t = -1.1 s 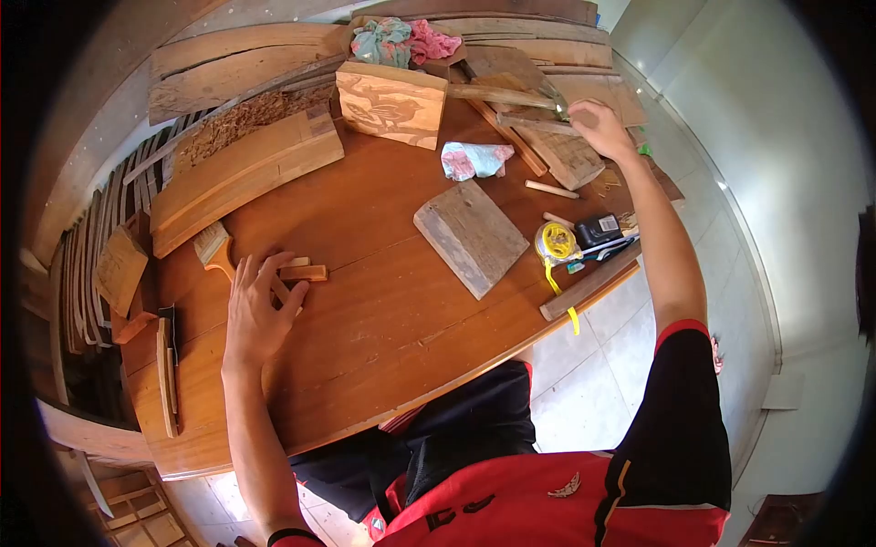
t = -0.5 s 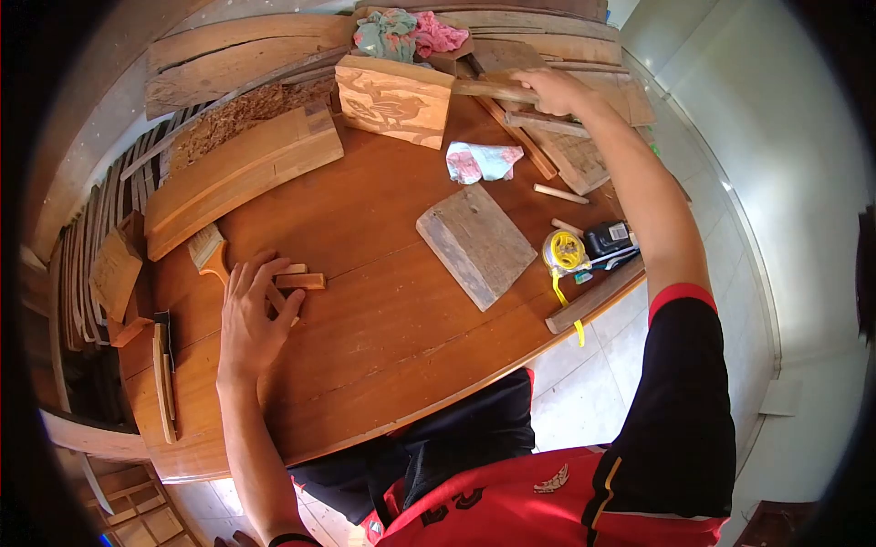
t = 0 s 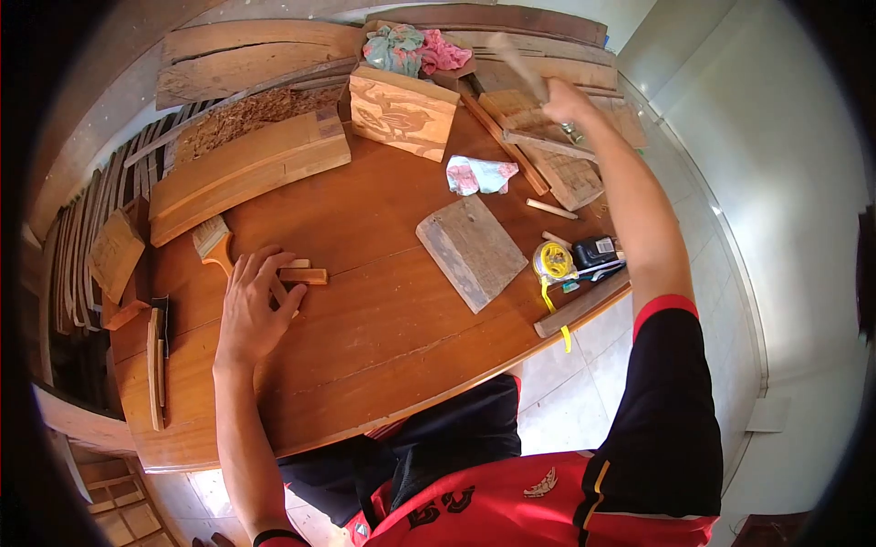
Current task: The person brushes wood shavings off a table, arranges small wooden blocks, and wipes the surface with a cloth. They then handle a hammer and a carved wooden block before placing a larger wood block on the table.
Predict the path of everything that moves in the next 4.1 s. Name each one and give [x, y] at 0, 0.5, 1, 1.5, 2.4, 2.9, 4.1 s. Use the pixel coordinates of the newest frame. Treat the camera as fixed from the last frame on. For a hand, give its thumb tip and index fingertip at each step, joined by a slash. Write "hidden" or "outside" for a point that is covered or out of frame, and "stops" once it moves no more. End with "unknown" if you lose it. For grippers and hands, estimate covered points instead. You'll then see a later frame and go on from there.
claw hammer with wooden handle: [530, 77] [675, 215] [500, 493] [576, 408] [479, 404] [432, 433] [404, 437]
left hand: [294, 288]/[287, 257] [316, 287]/[300, 257] [396, 473]/[383, 424] [453, 422]/[399, 350] [307, 435]/[303, 416] [381, 427]/[336, 382] [378, 425]/[375, 397]
right hand: [544, 106]/[536, 91] [631, 196]/[644, 201] [506, 484]/[484, 492] [532, 434]/[532, 435] [469, 448]/[473, 446] [431, 474]/[438, 471] [410, 473]/[414, 472]

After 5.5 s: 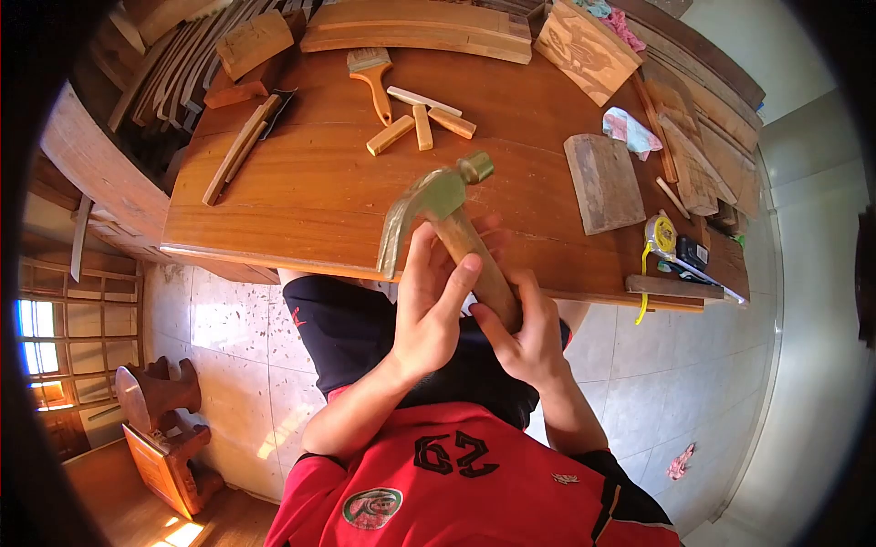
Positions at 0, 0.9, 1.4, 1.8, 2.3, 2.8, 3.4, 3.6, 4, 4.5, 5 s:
claw hammer with wooden handle: [472, 256] [693, 57] [716, 126] [693, 113] [690, 123] [697, 127] stops
large grey-brown wood block: [604, 183] [604, 183] [604, 183] [604, 183] [604, 183] [604, 183] [604, 183] [604, 183] [540, 178] [429, 202] [446, 200]
left hand: [470, 256]/[456, 201] [372, 211]/[366, 185] [378, 207]/[374, 188] [374, 205]/[371, 187] [371, 208]/[371, 194] [374, 206]/[374, 192] [373, 208]/[371, 192] [373, 211]/[370, 193] [377, 212]/[368, 194] [365, 215]/[363, 201] [353, 153]/[356, 122]
right hand: [476, 305]/[496, 277] [691, 82]/[704, 80] [705, 131]/[717, 129] [684, 117]/[694, 112] [684, 119]/[691, 115] [696, 114]/[701, 106] [635, 148]/[628, 129] [614, 140]/[621, 118] [539, 221]/[524, 149] [456, 246]/[403, 198] [582, 151]/[588, 118]

